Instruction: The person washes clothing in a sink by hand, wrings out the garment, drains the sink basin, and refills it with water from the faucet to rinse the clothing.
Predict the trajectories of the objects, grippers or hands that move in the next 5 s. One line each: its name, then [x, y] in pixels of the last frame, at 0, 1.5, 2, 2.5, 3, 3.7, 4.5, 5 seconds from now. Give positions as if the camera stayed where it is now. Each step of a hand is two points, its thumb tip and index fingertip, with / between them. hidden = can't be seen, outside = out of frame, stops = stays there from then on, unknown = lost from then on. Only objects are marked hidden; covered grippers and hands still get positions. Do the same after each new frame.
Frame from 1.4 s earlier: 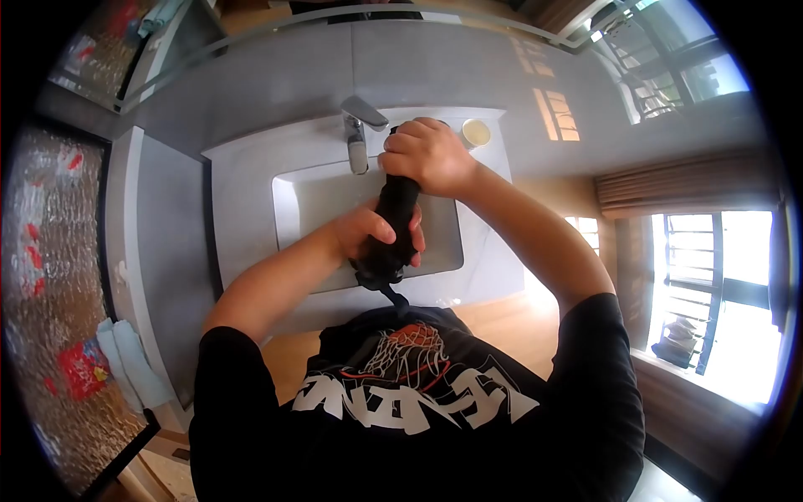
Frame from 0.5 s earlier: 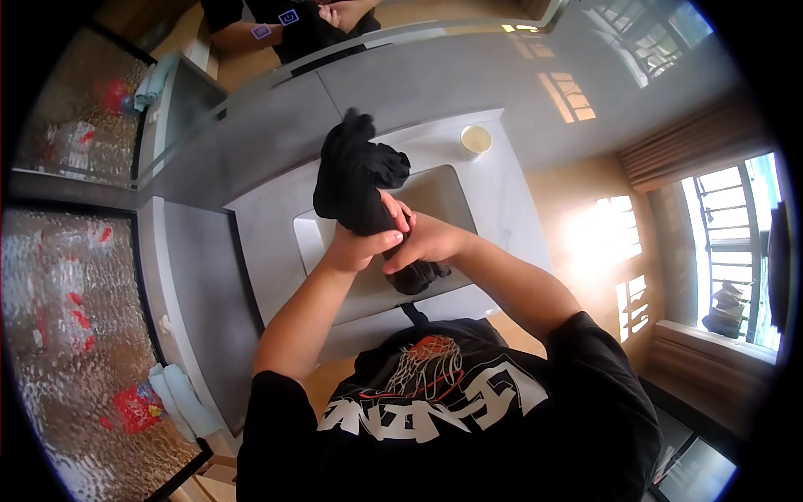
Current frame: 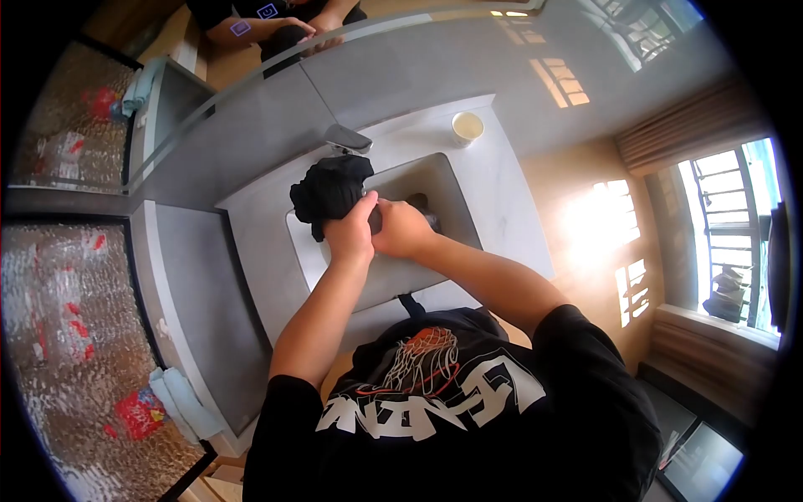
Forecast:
black drawstring shorts: [341, 198] [327, 251] [346, 239] [348, 270] [351, 266] [350, 246] [343, 263] [332, 244]
left hand: [371, 192]/[361, 190] [350, 301]/[296, 223] [383, 250]/[346, 215] [336, 256]/[335, 241] [352, 270]/[360, 239] [340, 248]/[331, 233] [344, 261]/[342, 223] [318, 246]/[325, 211]
right hand: [374, 235]/[375, 216] [345, 221]/[333, 187] [348, 222]/[336, 189] [379, 275]/[355, 277] [390, 245]/[380, 236] [388, 221]/[358, 245] [383, 234]/[368, 222] [341, 190]/[336, 182]

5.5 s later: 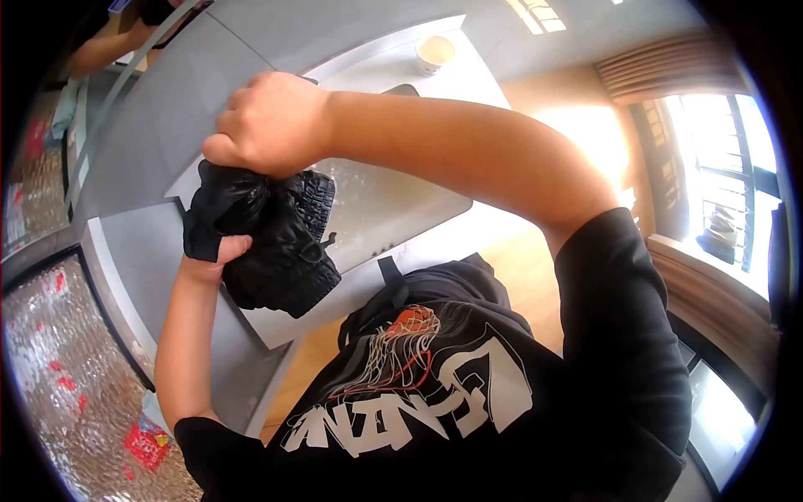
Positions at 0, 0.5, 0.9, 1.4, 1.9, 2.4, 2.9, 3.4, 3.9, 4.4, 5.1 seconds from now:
black drawstring shorts: [263, 226] [273, 225] [255, 222] [235, 199] [234, 212] [229, 213] [248, 215] [231, 252] [189, 319] [189, 309] [203, 252]
left hand: [243, 245]/[252, 165] [255, 245]/[260, 179] [258, 249]/[246, 173] [288, 230]/[254, 189] [282, 223]/[271, 193] [262, 237]/[255, 200] [281, 235]/[270, 207] [239, 269]/[240, 234] [199, 332]/[189, 300] [195, 320]/[190, 292] [196, 244]/[179, 245]
right hand: [251, 155]/[242, 142] [255, 157]/[243, 147] [267, 163]/[216, 131] [306, 261]/[292, 181] [300, 235]/[281, 197] [309, 254]/[279, 182] [323, 248]/[297, 199] [329, 248]/[306, 208] [360, 194]/[347, 181] [353, 190]/[342, 177] [373, 178]/[375, 136]

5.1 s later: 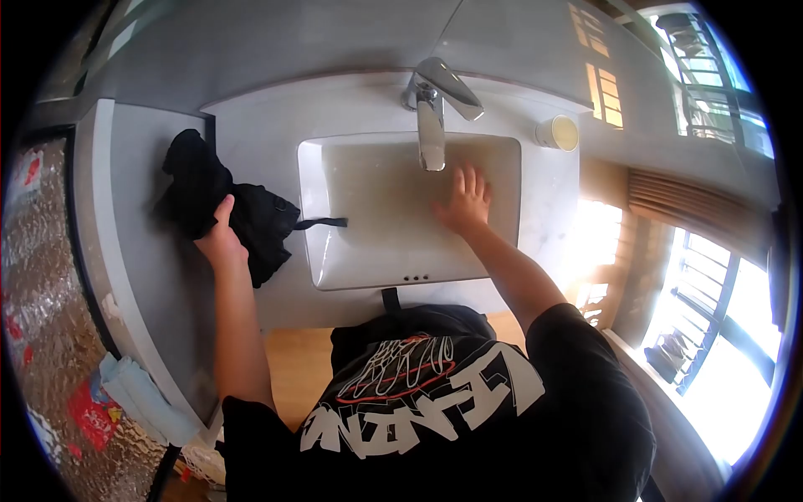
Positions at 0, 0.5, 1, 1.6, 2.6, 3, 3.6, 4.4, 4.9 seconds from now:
black drawstring shorts: [232, 207] [243, 197] [243, 195] [243, 191] stops
left hand: [228, 195]/[202, 183] [234, 180]/[213, 175] [237, 176]/[218, 172] [238, 174]/[216, 173] [236, 171]/[217, 168] [238, 169]/[214, 172] stops
right hand: [437, 205]/[459, 167] [421, 187]/[454, 153] [405, 195]/[431, 162] [368, 195]/[387, 157] [325, 212]/[335, 222] [328, 216]/[333, 219] [373, 206]/[390, 200] [407, 229]/[432, 194] [353, 234]/[373, 194]

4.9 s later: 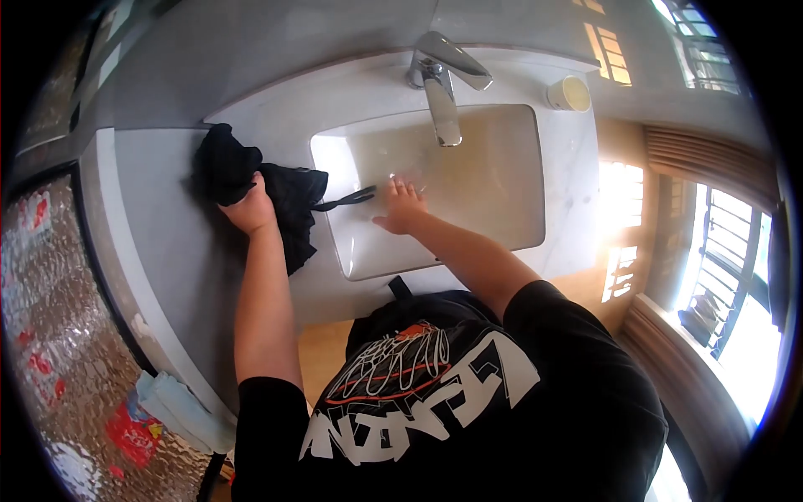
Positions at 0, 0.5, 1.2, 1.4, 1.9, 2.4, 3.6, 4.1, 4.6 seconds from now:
right hand: [377, 221]/[392, 178] [340, 218]/[353, 199] [352, 165]/[348, 169] [353, 167]/[354, 173] [364, 160]/[352, 182] [421, 172]/[427, 160] [432, 168]/[427, 152] [402, 181]/[426, 155] [402, 179]/[413, 153]

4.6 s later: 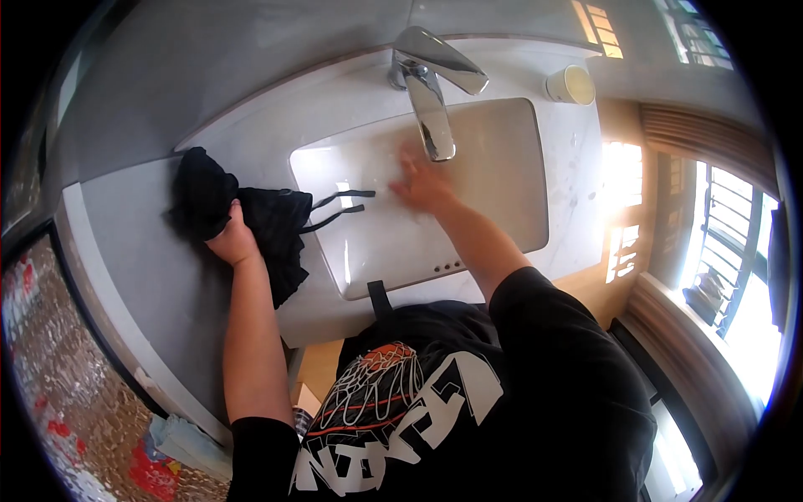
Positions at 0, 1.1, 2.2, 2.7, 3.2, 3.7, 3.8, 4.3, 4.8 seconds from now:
right hand: [393, 185]/[403, 155] [416, 181]/[422, 164] [414, 181]/[420, 162] [414, 182]/[419, 162] [419, 187]/[420, 165] [395, 171]/[399, 170] [392, 151]/[392, 160] [387, 148]/[389, 160] [384, 153]/[389, 161]

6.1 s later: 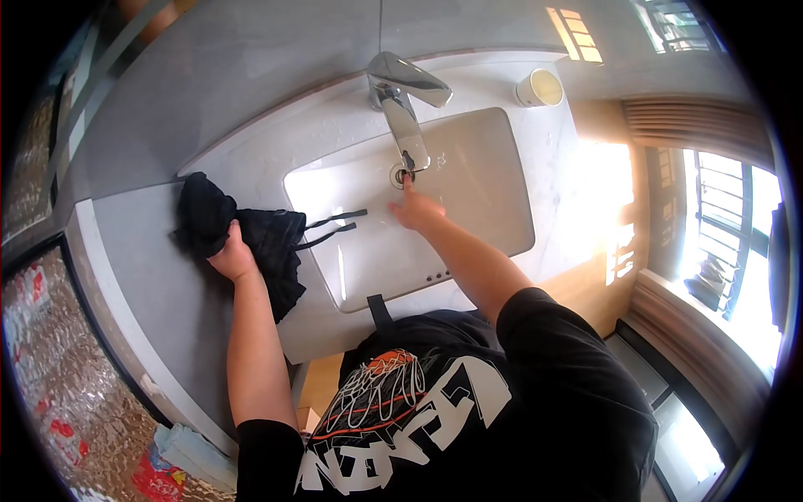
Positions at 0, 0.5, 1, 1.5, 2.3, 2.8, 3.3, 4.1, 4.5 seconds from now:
right hand: [390, 206]/[410, 176] [383, 210]/[407, 176] [374, 213]/[385, 176] [405, 195]/[426, 162] [439, 58]/[427, 108] [387, 183]/[402, 179] [372, 213]/[375, 176] [352, 204]/[360, 169] [380, 184]/[389, 153]

